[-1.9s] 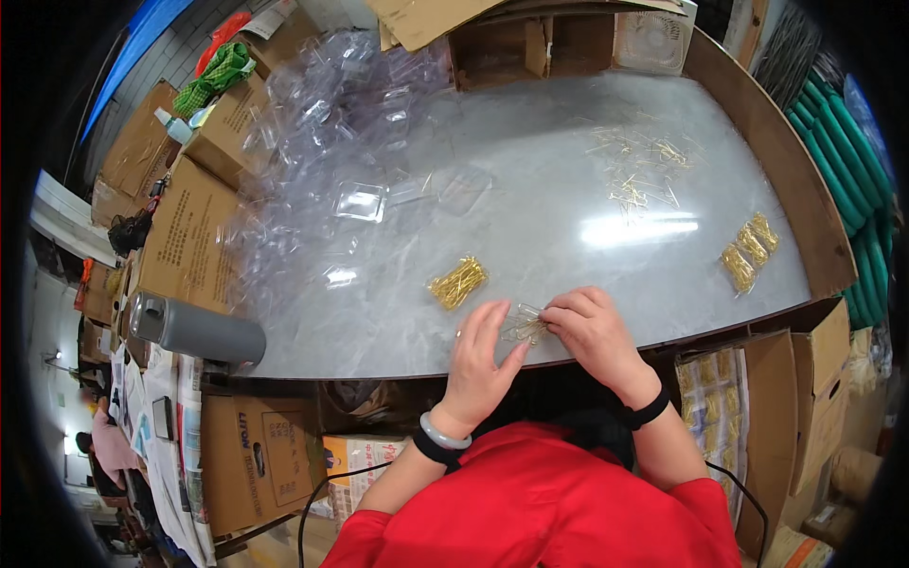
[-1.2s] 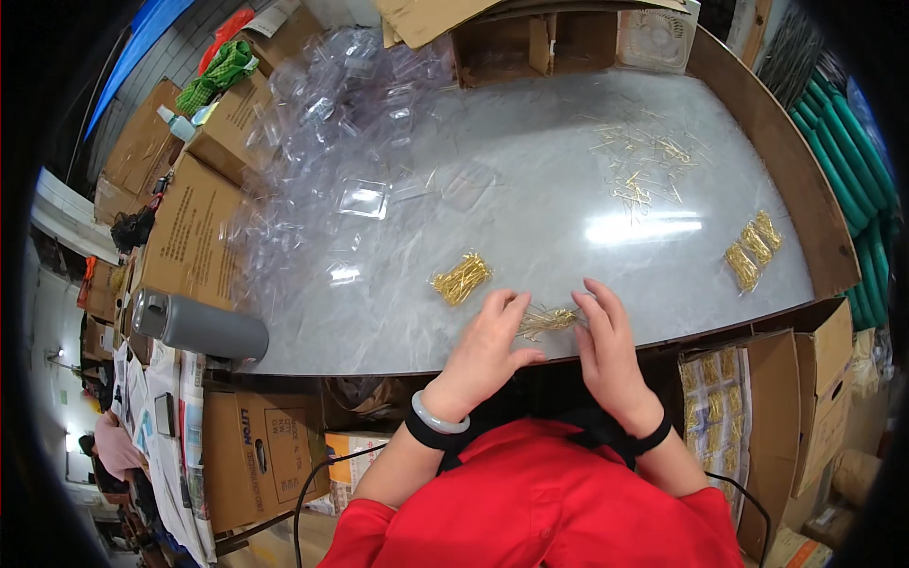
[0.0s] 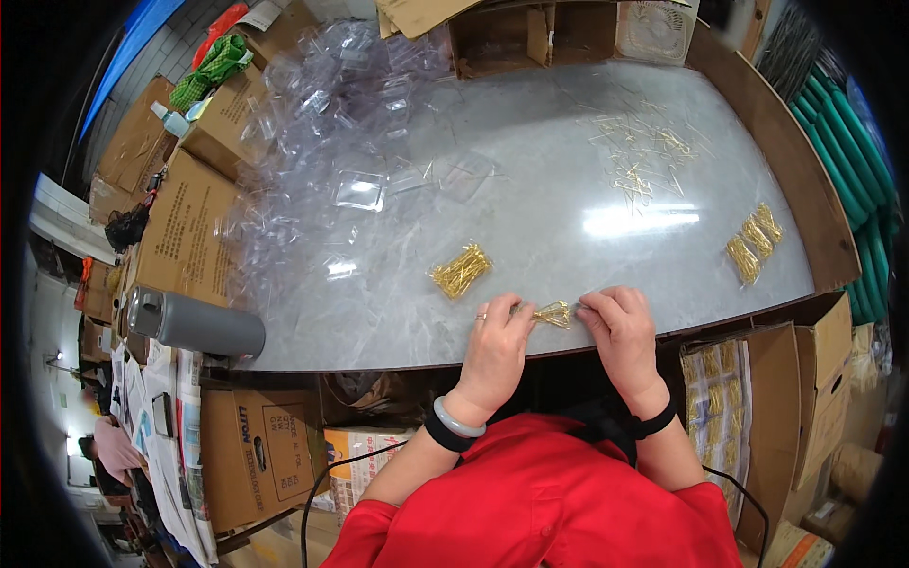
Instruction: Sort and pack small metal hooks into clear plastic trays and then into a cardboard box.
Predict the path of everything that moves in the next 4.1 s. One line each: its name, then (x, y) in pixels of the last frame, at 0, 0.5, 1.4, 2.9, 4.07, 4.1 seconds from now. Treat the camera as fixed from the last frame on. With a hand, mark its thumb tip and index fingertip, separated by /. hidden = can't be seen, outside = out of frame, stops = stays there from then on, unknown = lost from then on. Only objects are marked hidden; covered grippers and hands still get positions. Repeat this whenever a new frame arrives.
small bundle of gold hooks: (550, 314) (541, 315) (537, 326) (536, 329) (546, 333) (547, 334)
right hand: (585, 311)/(588, 301) (570, 311)/(567, 301) (555, 335)/(548, 315) (570, 342)/(559, 327) (570, 357)/(559, 334) (571, 358)/(559, 335)

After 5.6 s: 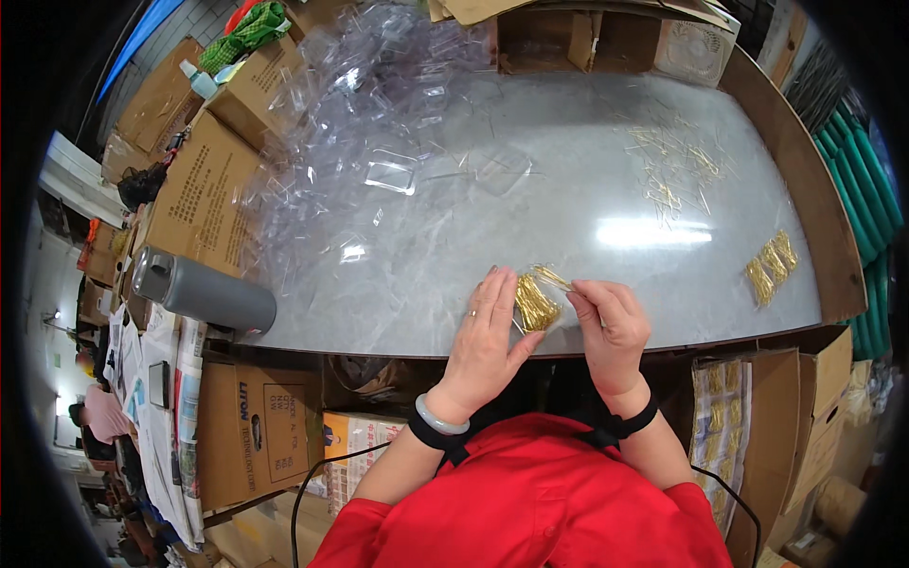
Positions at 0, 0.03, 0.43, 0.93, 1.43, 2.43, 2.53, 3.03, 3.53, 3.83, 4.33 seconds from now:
clear tray of gold hooks: (533, 304) (532, 303) (534, 313) (532, 314) (534, 323) (534, 321) (538, 322) (539, 321) (540, 320) (541, 322) (547, 319)
small bundle of gold hooks: (554, 278) (554, 277) (589, 269) (539, 300) hidden hidden hidden hidden hidden hidden hidden
left hand: (535, 333)/(511, 273) (537, 333)/(511, 272) (544, 341)/(510, 285) (542, 341)/(506, 289) (545, 347)/(538, 286) (554, 355)/(531, 296) (557, 357)/(532, 295) (543, 346)/(521, 281) (545, 345)/(533, 293) (545, 349)/(534, 294) (549, 345)/(541, 296)
right hand: (575, 296)/(580, 283) (572, 296)/(577, 282) (606, 290)/(614, 278) (564, 315)/(563, 301) (550, 329)/(552, 305) (604, 355)/(606, 350) (609, 353)/(612, 347) (562, 329)/(566, 298) (559, 326)/(574, 290) (551, 341)/(555, 312) (542, 344)/(566, 286)

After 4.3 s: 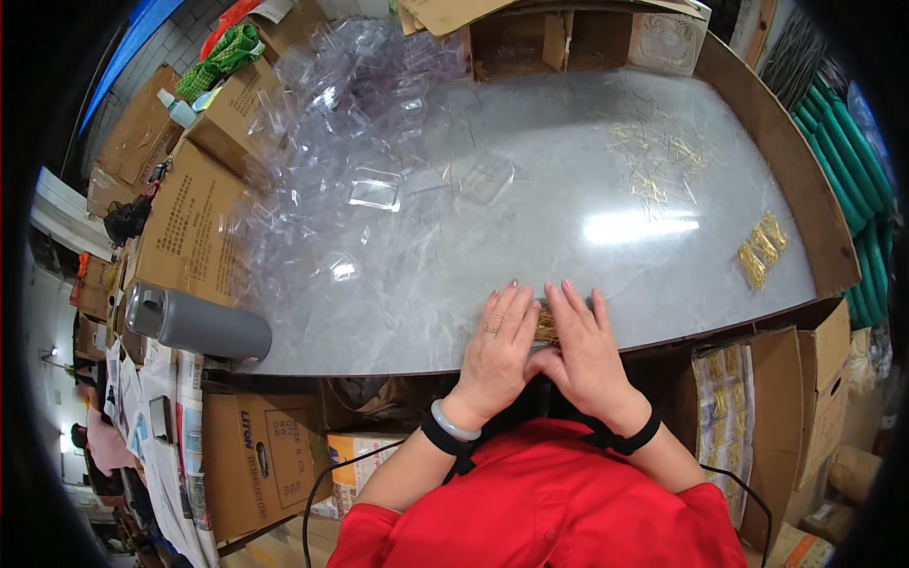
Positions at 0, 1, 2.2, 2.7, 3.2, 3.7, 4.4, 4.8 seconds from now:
clear tray of gold hooks: (543, 324) (527, 322) (563, 304) stops
left hand: (547, 350)/(534, 302) (506, 376)/(481, 270) (568, 343)/(530, 269) (573, 340)/(556, 279) (580, 343)/(556, 276) (577, 341)/(556, 273) (554, 330)/(520, 254) (536, 333)/(500, 249)
right hand: (539, 350)/(558, 290) (511, 359)/(527, 298) (607, 303)/(610, 290) (596, 307)/(598, 299) (605, 298)/(606, 287) (594, 325)/(596, 314) (560, 322)/(571, 289) (551, 333)/(554, 286)

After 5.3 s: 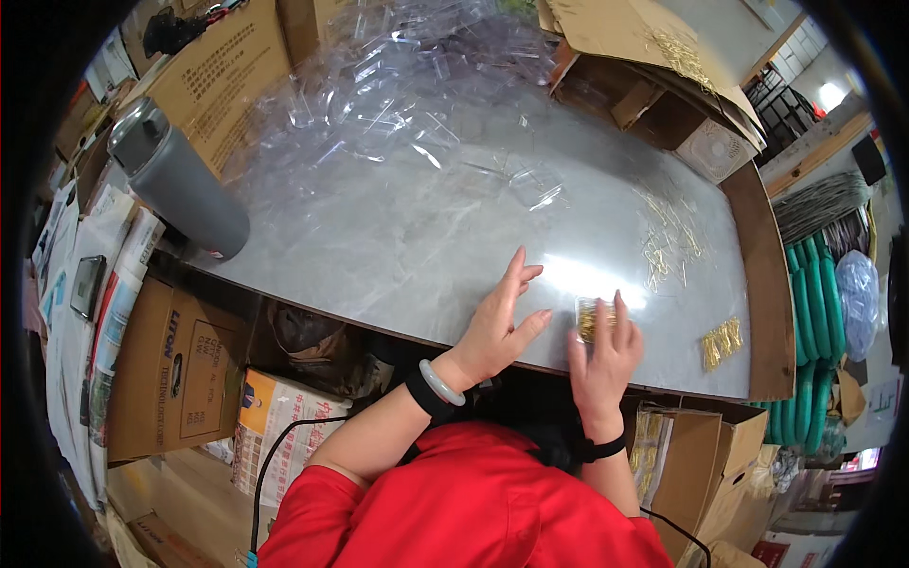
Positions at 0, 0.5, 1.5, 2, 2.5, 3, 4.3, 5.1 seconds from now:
clear tray of gold hooks: (598, 321) (589, 323) (597, 324) (602, 323) (599, 322) (600, 325) (690, 361) (690, 361)
batch of loose gold hooks: (668, 239) (668, 239) (668, 239) (668, 239) (668, 239) (668, 239) (668, 239) (650, 251)
left hand: (543, 318)/(521, 246) (604, 538)/(556, 350) (579, 368)/(591, 313) (575, 344)/(592, 305) (571, 349)/(592, 310) (571, 348)/(595, 300) (567, 351)/(574, 296) (531, 369)/(527, 292)
right hand: (575, 336)/(600, 303) (562, 343)/(609, 301) (587, 341)/(645, 310) (605, 340)/(618, 308) (590, 337)/(613, 300) (615, 315)/(629, 293) (674, 289)/(668, 268) (693, 234)/(707, 233)

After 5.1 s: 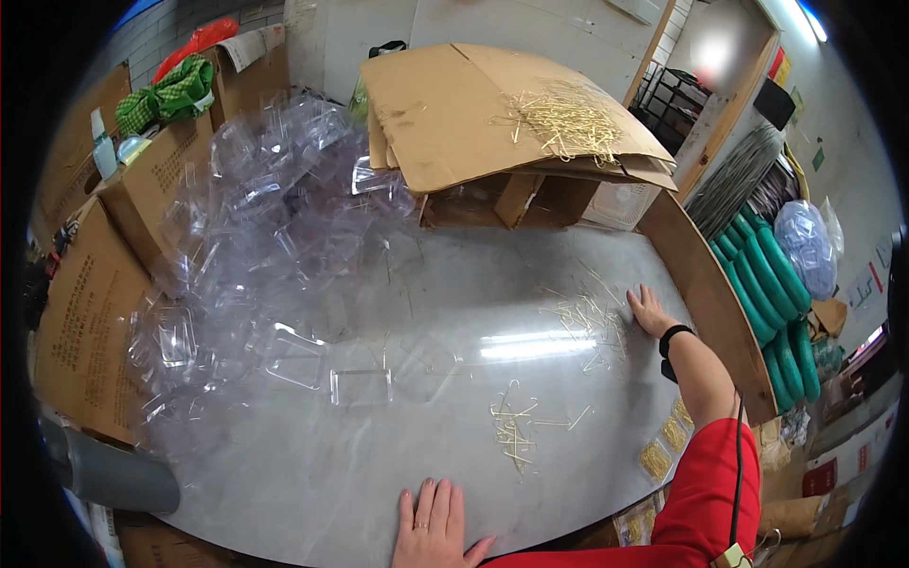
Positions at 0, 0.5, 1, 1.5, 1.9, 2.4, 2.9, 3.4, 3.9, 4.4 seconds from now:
batch of loose gold hooks: (582, 329) (518, 367) (524, 371) (472, 474) (464, 488) (503, 516) (491, 516) (510, 506) (512, 512) (483, 528)
left hand: (487, 541)/(455, 486) (488, 538)/(453, 492) (489, 531)/(459, 485) (488, 521)/(456, 475) (454, 509)/(418, 453) (474, 521)/(490, 485) (475, 519)/(466, 478) (499, 522)/(490, 476) (488, 515)/(498, 480) (468, 536)/(465, 484)
right hand: (622, 296)/(636, 284) (516, 340)/(519, 311) (551, 380)/(565, 350) (483, 496)/(474, 456) (500, 505)/(493, 484) (491, 522)/(501, 477) (487, 522)/(481, 473) (535, 510)/(532, 491) (507, 516)/(510, 473) (491, 520)/(489, 502)

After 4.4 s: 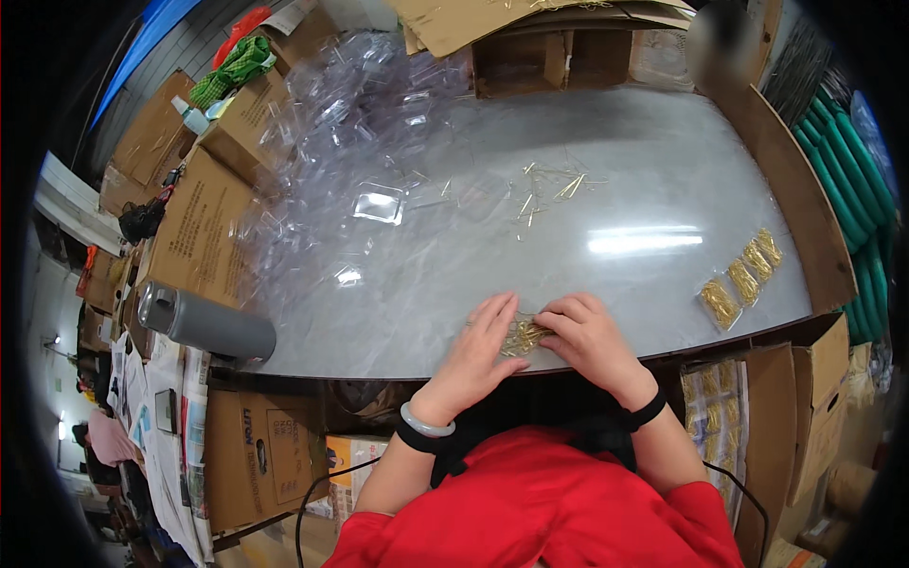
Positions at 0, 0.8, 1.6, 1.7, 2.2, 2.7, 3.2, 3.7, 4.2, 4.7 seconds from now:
batch of loose gold hooks: (525, 335) (530, 329) (540, 323) (541, 320) (560, 331) (565, 328) (551, 334) (550, 327) (554, 334) (548, 326)
left hand: (522, 360)/(515, 292) (518, 340)/(514, 316) (539, 349)/(529, 304) (537, 345)/(527, 298) (544, 344)/(554, 302) (549, 343)/(555, 306) (530, 351)/(540, 324) (530, 349)/(541, 319) (527, 349)/(541, 317) (532, 347)/(535, 302)
right hand: (545, 343)/(542, 320) (555, 334)/(546, 314) (563, 336)/(553, 305) (565, 335)/(554, 302) (566, 342)/(561, 296) (572, 333)/(567, 299) (555, 172)/(582, 157) (563, 290)/(546, 255) (581, 306)/(571, 280) (565, 271)/(537, 254)

